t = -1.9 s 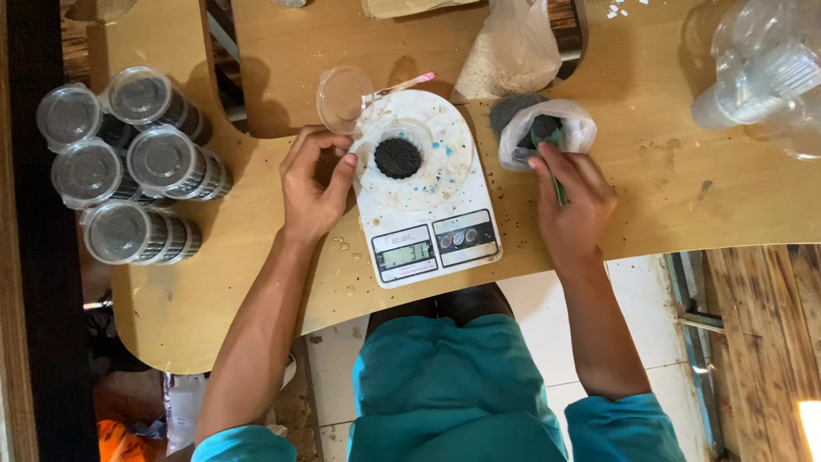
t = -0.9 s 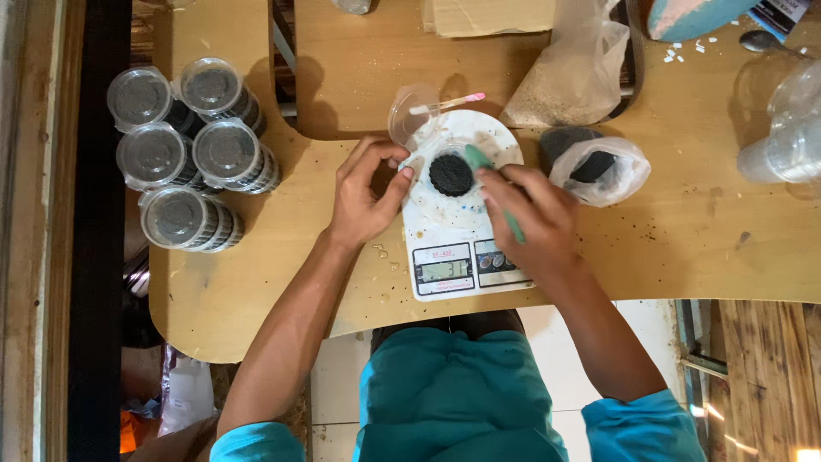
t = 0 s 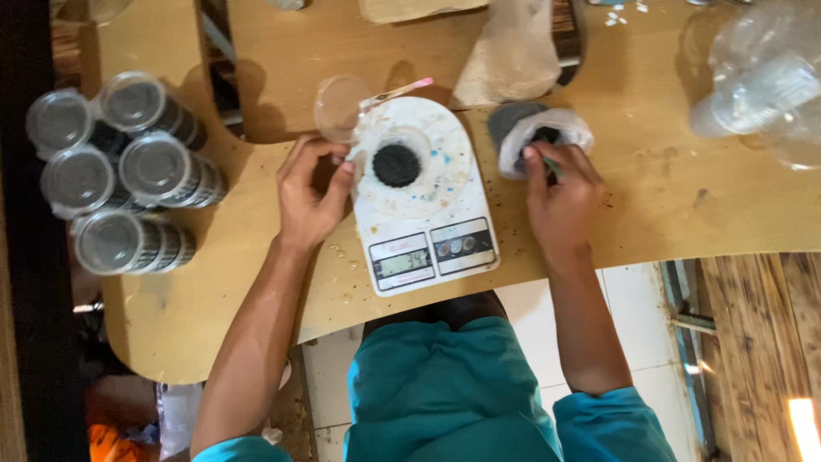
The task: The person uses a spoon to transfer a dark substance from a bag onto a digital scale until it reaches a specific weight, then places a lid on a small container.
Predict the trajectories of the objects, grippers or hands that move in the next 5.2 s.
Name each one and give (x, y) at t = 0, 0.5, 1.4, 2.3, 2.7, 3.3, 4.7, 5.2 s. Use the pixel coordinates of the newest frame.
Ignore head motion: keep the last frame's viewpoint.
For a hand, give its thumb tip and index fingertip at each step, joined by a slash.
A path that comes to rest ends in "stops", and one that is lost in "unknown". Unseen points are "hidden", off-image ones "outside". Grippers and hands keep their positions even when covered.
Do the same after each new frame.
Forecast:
green plastic spoon: (549, 160) (550, 157) (550, 193) (419, 182) (536, 178) (549, 164) (556, 193) (456, 196)
right hand: (533, 145)/(532, 147) (534, 147)/(532, 139) (535, 182)/(532, 170) (414, 179)/(399, 168) (515, 175)/(515, 170) (533, 156)/(529, 147) (542, 187)/(540, 173) (441, 191)/(435, 176)

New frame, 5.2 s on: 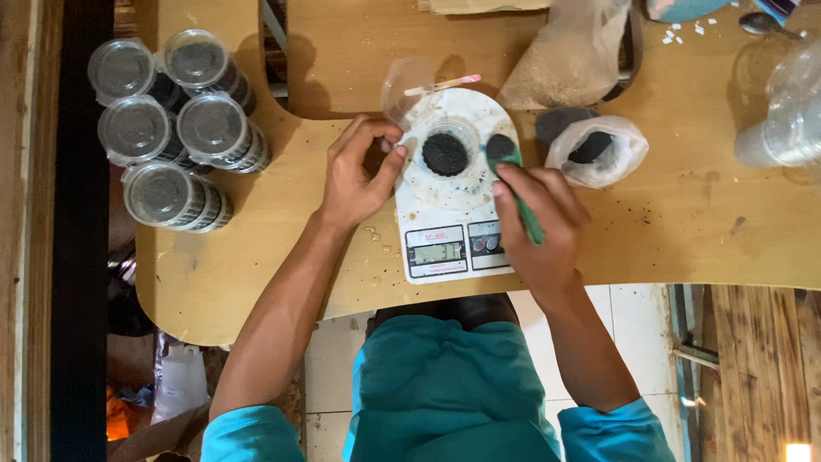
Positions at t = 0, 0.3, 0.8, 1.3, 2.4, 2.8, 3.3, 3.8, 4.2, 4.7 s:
green plastic spoon: (516, 187) (475, 177) (612, 193) (603, 179) (596, 178) (608, 192) (518, 185) (563, 179) (633, 181) (606, 167)
right hand: (500, 182)/(498, 166) (471, 174)/(456, 158) (602, 189)/(595, 178) (592, 174)/(583, 168) (581, 168)/(583, 156) (591, 185)/(597, 170) (501, 184)/(500, 164) (553, 168)/(552, 143) (628, 175)/(614, 173) (591, 155)/(592, 145)

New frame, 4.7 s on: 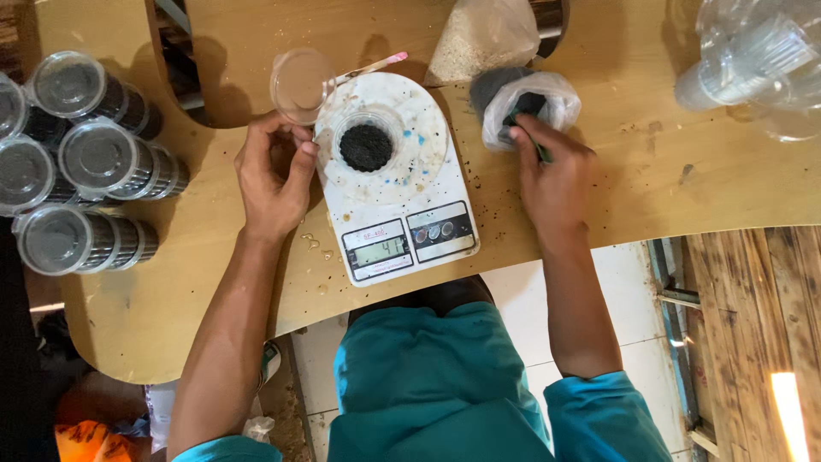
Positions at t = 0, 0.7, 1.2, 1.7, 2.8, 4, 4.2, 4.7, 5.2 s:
green plastic spoon: (534, 136) (530, 136) (528, 145) (537, 145) (433, 161) (574, 155) (565, 153) (532, 144) (534, 146)
right hand: (517, 126)/(516, 115) (512, 129)/(509, 123) (504, 143)/(508, 139) (514, 135)/(514, 122) (414, 164)/(407, 147) (562, 152)/(559, 154) (554, 147)/(547, 152) (518, 136)/(512, 135) (513, 135)/(512, 128)

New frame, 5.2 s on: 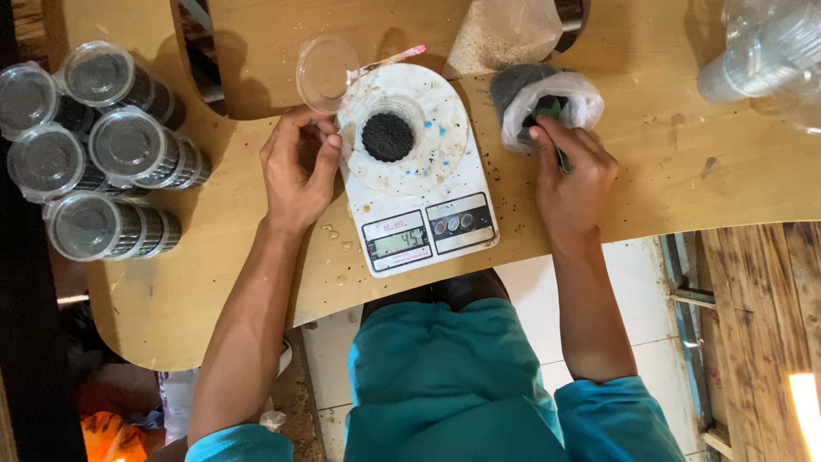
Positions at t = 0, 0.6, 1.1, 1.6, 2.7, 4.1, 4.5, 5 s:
green plastic spoon: (557, 137) (563, 153) (455, 164) (483, 148) (552, 130) (551, 120) (559, 128) (548, 158)
right hand: (536, 126)/(535, 119) (547, 148)/(545, 139) (434, 164)/(431, 149) (472, 150)/(473, 125) (533, 128)/(534, 116) (541, 121)/(536, 108) (550, 127)/(546, 112) (538, 157)/(532, 147)

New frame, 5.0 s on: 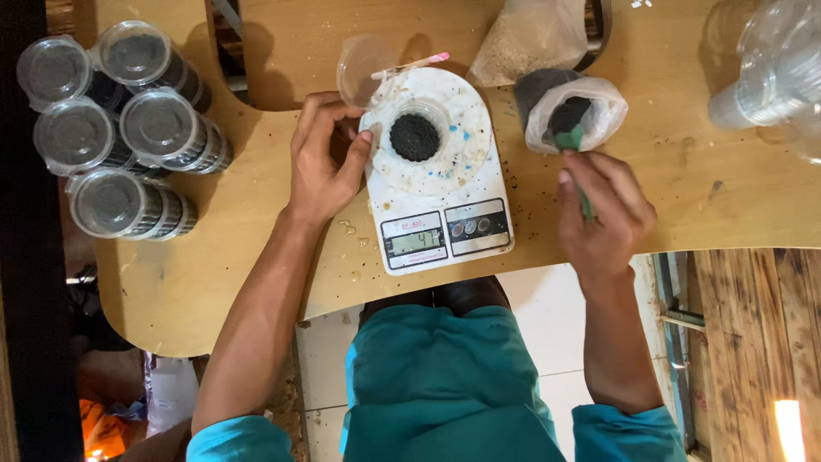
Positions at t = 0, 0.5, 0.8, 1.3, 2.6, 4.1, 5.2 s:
green plastic spoon: (576, 168) (441, 161) (465, 157) (593, 148) (555, 153) (552, 155) (495, 150)
right hand: (565, 167)/(561, 156) (449, 165)/(430, 158) (469, 161)/(456, 154) (589, 155)/(585, 140) (559, 157)/(545, 150) (543, 163)/(539, 155) (490, 156)/(478, 148)

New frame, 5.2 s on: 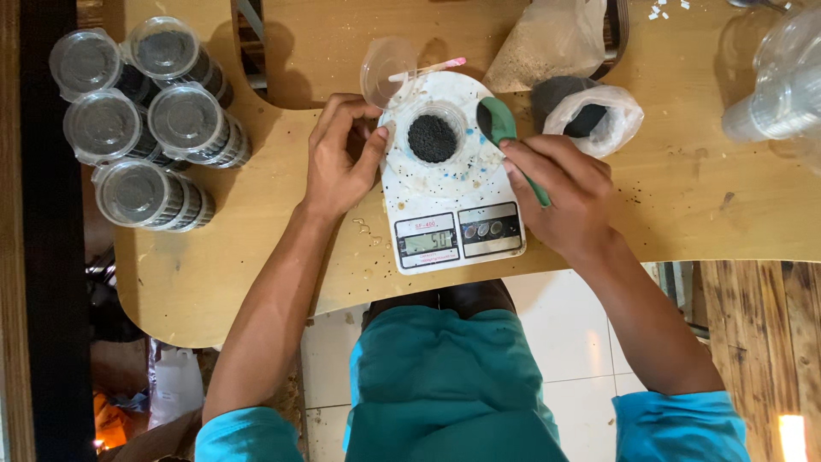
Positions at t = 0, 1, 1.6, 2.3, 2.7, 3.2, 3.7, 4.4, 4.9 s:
green plastic spoon: (514, 151) (596, 140) (581, 138) stops
small clear lidded cup of dark granules: (434, 135) (434, 135) (431, 134) (437, 134) (439, 146) (463, 168) (459, 169) (443, 162) (443, 155)
left hand: (381, 127)/(379, 112) (388, 135)/(380, 97) (408, 153)/(406, 110) (418, 164)/(417, 114) (421, 173)/(420, 127) (441, 194)/(441, 147) (438, 190)/(441, 151) (430, 188)/(434, 155) (435, 181)/(435, 149)
right hand: (509, 157)/(498, 149) (583, 145)/(609, 115) (434, 170)/(465, 70) (429, 166)/(451, 83) (433, 191)/(456, 98) (482, 130)/(452, 119) (484, 139)/(458, 134) (472, 167)/(452, 131) (453, 177)/(437, 139)

